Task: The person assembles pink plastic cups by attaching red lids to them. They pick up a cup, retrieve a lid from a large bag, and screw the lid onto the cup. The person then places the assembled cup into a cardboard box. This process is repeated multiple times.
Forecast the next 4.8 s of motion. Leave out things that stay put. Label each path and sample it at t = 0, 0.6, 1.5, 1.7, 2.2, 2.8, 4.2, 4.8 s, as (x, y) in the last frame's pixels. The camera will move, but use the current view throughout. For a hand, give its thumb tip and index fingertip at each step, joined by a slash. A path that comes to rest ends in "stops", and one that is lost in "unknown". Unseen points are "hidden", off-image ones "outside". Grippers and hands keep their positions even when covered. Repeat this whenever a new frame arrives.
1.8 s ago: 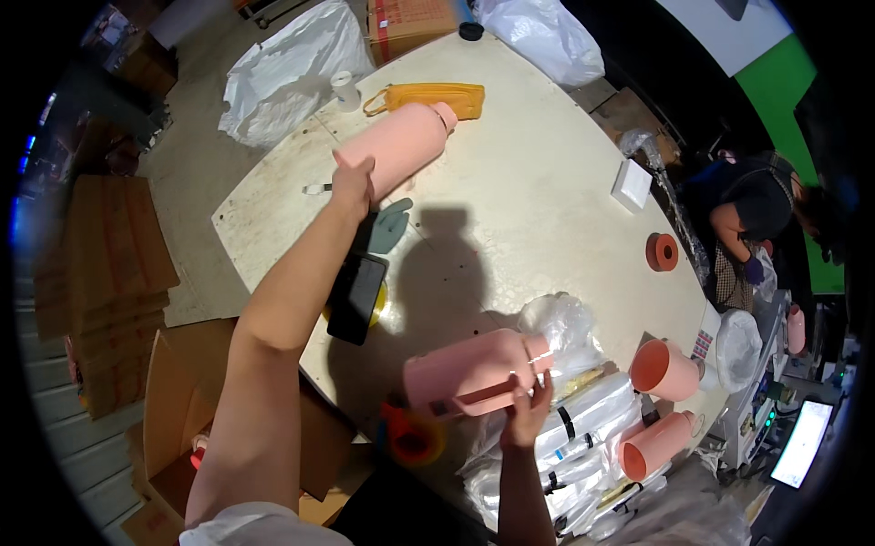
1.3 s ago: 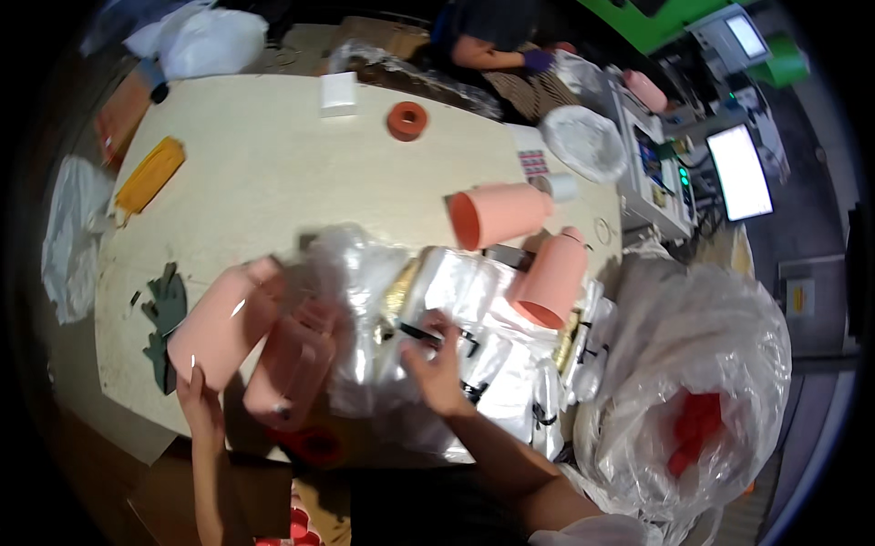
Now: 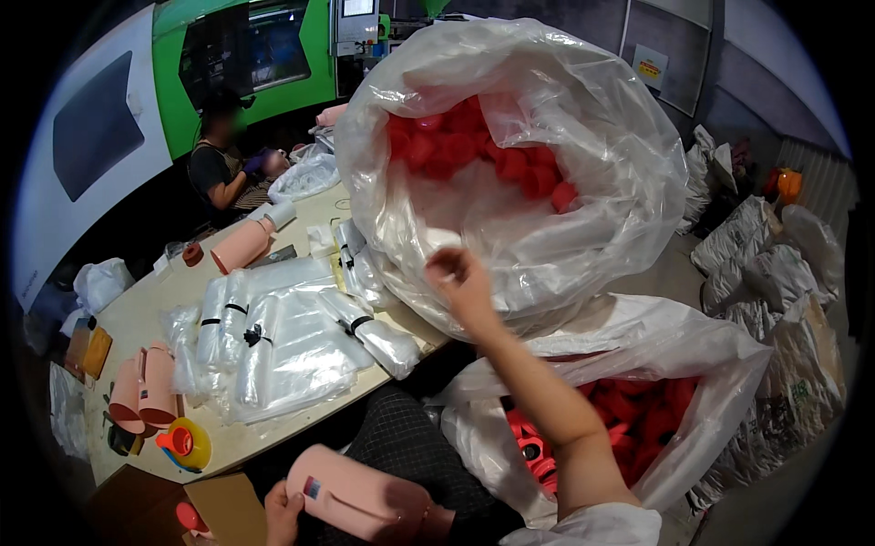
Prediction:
pink plastic jug: (362, 497) (422, 329) (448, 310) (437, 323) (362, 397) (333, 492) (358, 477) (378, 483)
red cup-shaped lid: hidden hidden (493, 207) (496, 210) (459, 298) (422, 457) (350, 538) hidden
red screw-on base with black centre: hidden hidden hidden hidden hidden hidden (501, 428) (413, 411)
large clear sack of red lids: (509, 177) (502, 160) (503, 179) stops
left hand: (299, 491)/(304, 485) (372, 345)/(378, 343) (396, 303)/(403, 305) (384, 327)/(390, 329) (297, 428)/(306, 414) (278, 534)/(292, 532) (333, 504)/(324, 487) (343, 509)/(339, 491)
right hand: (427, 274)/(432, 255) (518, 60)/(508, 68) (505, 201)/(523, 172) (504, 218)/(523, 198) (452, 315)/(480, 272) (425, 435)/(403, 439) (508, 407)/(498, 402) (423, 432)/(420, 403)

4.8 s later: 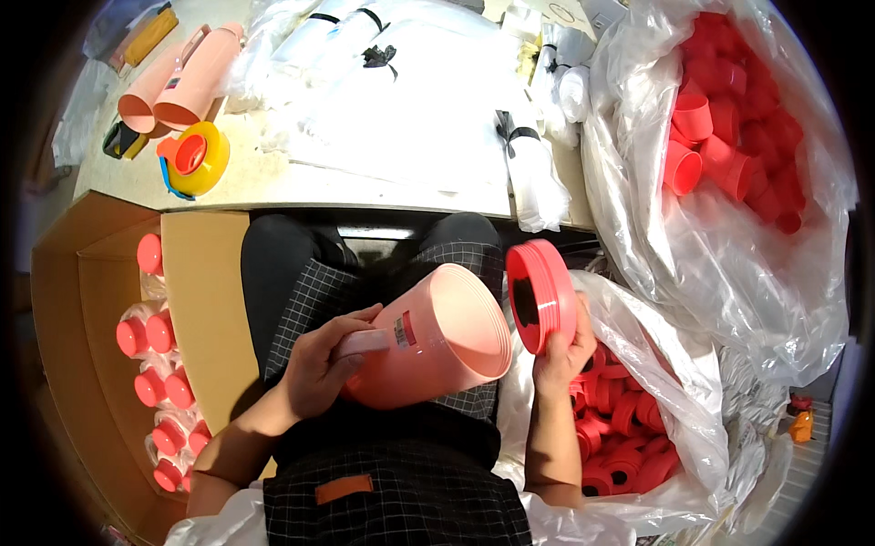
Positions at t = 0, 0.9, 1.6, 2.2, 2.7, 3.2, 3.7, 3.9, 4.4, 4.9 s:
pink plastic jug: (427, 341) (388, 360) (403, 320) (402, 325) (402, 325) (324, 278) (104, 368) (147, 413) hidden hidden
pink plastic jug: (200, 76) (200, 76) (200, 76) (200, 76) (200, 76) (200, 76) (200, 76) (200, 76) (200, 76) (221, 42)
red cup-shaped lid: hidden hidden hidden hidden (329, 374) (326, 378) (105, 404) (127, 421) hidden hidden
red cup-shaped lid: hidden hidden hidden hidden hidden hidden hidden hidden (688, 148) (691, 177)
red screw-on base with black centre: (540, 296) (457, 343) (464, 288) (482, 292) (482, 292) (325, 187) hidden hidden hidden hidden
small clear plastic bag: hidden hidden (447, 141) (484, 171) (470, 226) (342, 256) (102, 363) (148, 410) hidden hidden
left hand: (362, 351)/(373, 325) (353, 368)/(360, 326) (459, 173)/(455, 170) (470, 193)/(470, 201) (413, 212)/(415, 199) (299, 338)/(291, 309) (127, 416)/(133, 407) (153, 428)/(162, 431) (133, 298)/(120, 283) (192, 69)/(196, 69)
right hand: (531, 329)/(548, 289) (451, 399)/(452, 342) (474, 317)/(460, 276) (490, 227)/(491, 223) (545, 259)/(541, 258) (364, 382)/(363, 341) (230, 436)/(184, 384) (295, 382)/(277, 345) (402, 250)/(414, 208) (663, 186)/(703, 194)

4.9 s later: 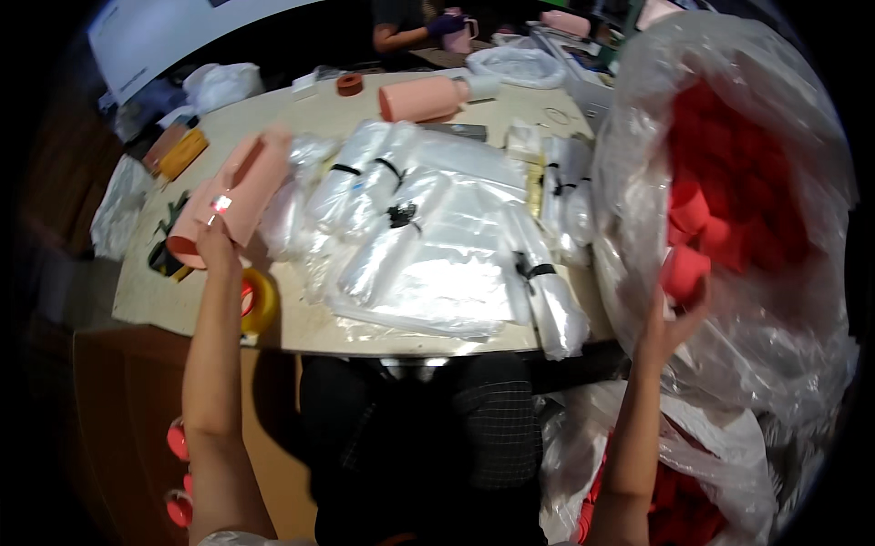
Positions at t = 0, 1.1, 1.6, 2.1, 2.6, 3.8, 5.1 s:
pink plastic jug: (241, 188) (397, 450) (443, 456) (446, 455) (444, 477) (457, 484) (440, 471)
red cup-shaped lid: (684, 273) (455, 504) (440, 510) (423, 516) hidden hidden (404, 470)
red screw-on base with black centre: hidden hidden hidden (637, 477) (509, 447) (514, 462) (507, 444)
left hand: (217, 212)/(220, 211) (368, 467)/(334, 476) (404, 454)/(404, 424) (400, 447)/(407, 434) (411, 483)/(417, 456) (420, 510)/(415, 478) (465, 297)/(463, 293)
right hand: (661, 284)/(701, 274) (444, 473)/(435, 464) (609, 537)/(615, 518) (656, 482)/(665, 469) (498, 501)/(506, 447) (544, 365)/(491, 393) (495, 428)/(481, 396)

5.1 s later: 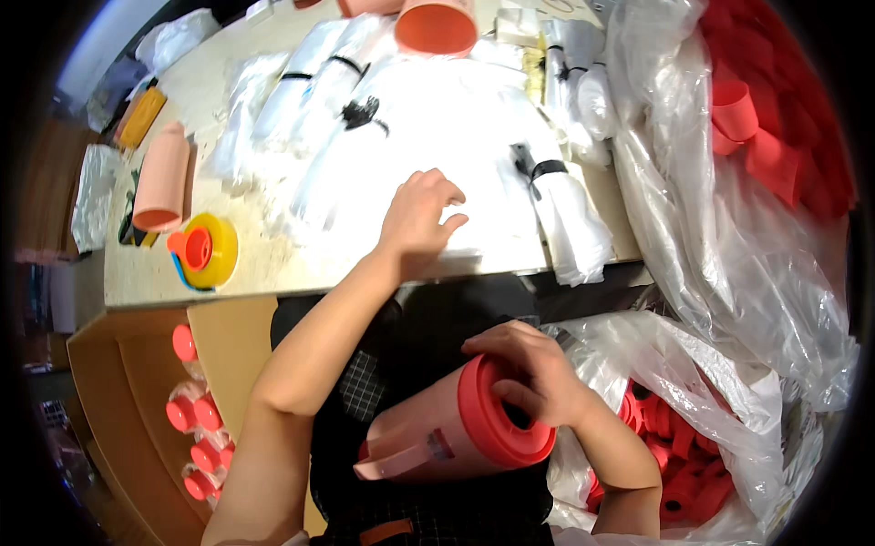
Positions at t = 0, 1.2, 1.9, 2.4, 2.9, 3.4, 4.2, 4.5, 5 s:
pink plastic jug: (431, 430) (438, 431) (438, 431) (438, 417) (241, 365) (182, 469) hidden hidden hidden
pink plastic jug: (163, 177) (163, 177) (163, 177) (163, 177) (163, 177) (163, 177) (173, 164) (174, 123) (340, 382)
red cup-shaped lid: (365, 452) hidden (384, 504) (373, 498) (288, 492) (168, 473) hidden hidden hidden
red cup-shaped lid: hidden hidden hidden hidden hidden hidden (779, 179) (802, 218) (476, 373)
red screw-on base with black centre: (507, 408) (520, 409) (520, 409) (504, 394) (142, 327) hidden hidden hidden hidden
small clear plastic bag: (437, 205) (507, 289) (551, 305) (487, 368) (218, 370) (180, 469) hidden hidden hidden
left hand: (461, 211)/(458, 206) (429, 271)/(441, 298) (537, 352)/(509, 263) (434, 385)/(427, 341) (260, 454)/(246, 440) (210, 483)/(210, 488) (156, 171)/(166, 175) (146, 183)/(156, 172) (264, 339)/(289, 325)
right hand: (495, 385)/(478, 343) (564, 301)/(572, 297) (598, 294)/(596, 323) (542, 401)/(537, 391) (327, 485)/(306, 445) (391, 441)/(376, 424) (786, 203)/(799, 191) (780, 214)/(819, 217) (528, 380)/(506, 287)

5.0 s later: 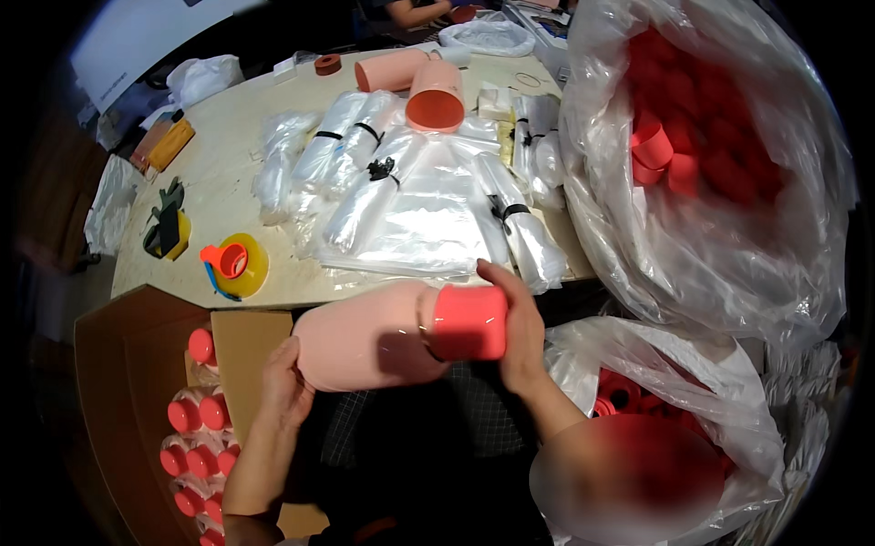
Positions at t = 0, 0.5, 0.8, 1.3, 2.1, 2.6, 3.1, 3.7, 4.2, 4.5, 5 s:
pink plastic jug: (372, 336) (390, 330) (385, 363) (451, 377) (452, 405) (431, 419) (432, 418) (437, 411) (431, 405) (445, 399) (437, 402)
red cup-shaped lid: (469, 322) (501, 353) (421, 443) hidden hidden hidden hidden hidden hidden hidden hidden
red screw-on base with black centre: hidden hidden hidden (597, 406) (530, 348) (495, 384) (500, 386) (492, 364) (475, 355) (491, 359) (489, 381)
left hand: (292, 334)/(313, 325) (269, 346)/(311, 331) (279, 275)/(313, 290) (403, 422)/(392, 370) (389, 418)/(398, 401) (397, 423)/(402, 407) (400, 433)/(402, 414) (430, 451)/(422, 407) (415, 442)/(402, 399) (398, 402)/(403, 383) (431, 219)/(426, 226)
right hand: (504, 316)/(484, 268) (508, 349)/(502, 323) (484, 433)/(501, 401) (595, 413)/(613, 399) (524, 392)/(531, 348) (488, 435)/(490, 380) (490, 443)/(494, 384) (477, 399)/(484, 354) (473, 393)/(473, 352) (494, 379)/(489, 350) (482, 333)/(475, 327)

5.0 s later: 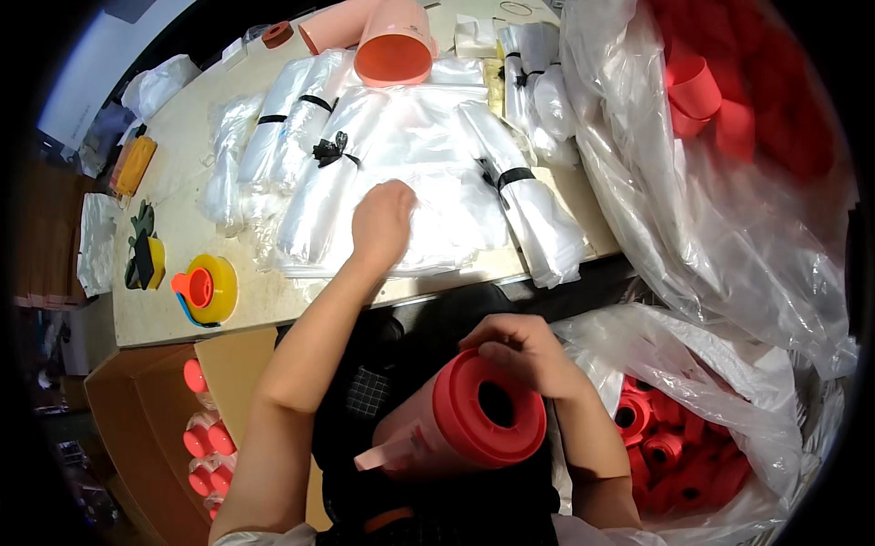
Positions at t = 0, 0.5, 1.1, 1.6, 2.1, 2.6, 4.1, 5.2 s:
pink plastic jug: (431, 430) (435, 444) (424, 421) (165, 423) (206, 386) (185, 384) (185, 384) hidden
pink plastic jug: (395, 44) (395, 44) (395, 44) (395, 44) (395, 44) (417, 24) (366, 400) (406, 399)
red cup-shaped lid: hidden hidden hidden (223, 457) (195, 390) (176, 383) (176, 383) hidden
red cup-shaped lid: hidden hidden hidden hidden hidden hidden (463, 420) (413, 483)
red screw-on base with black centre: (489, 407) (505, 397) (472, 362) (112, 400) hidden hidden hidden hidden
small clear plastic bag: (417, 218) (488, 288) (445, 362) (150, 422) (203, 384) (187, 386) (187, 386) hidden
left hand: (409, 195)/(405, 203) (479, 289)/(489, 296) (396, 408)/(365, 376) (208, 455)/(206, 442) (212, 398)/(214, 400) (225, 406)/(215, 397) (290, 364)/(308, 348) (380, 430)/(351, 361)
right hand: (476, 356)/(469, 344) (492, 306)/(496, 280) (414, 414)/(422, 368) (277, 516)/(228, 474) (393, 348)/(394, 334) (427, 33)/(428, 33) (500, 423)/(486, 334) (595, 454)/(600, 434)

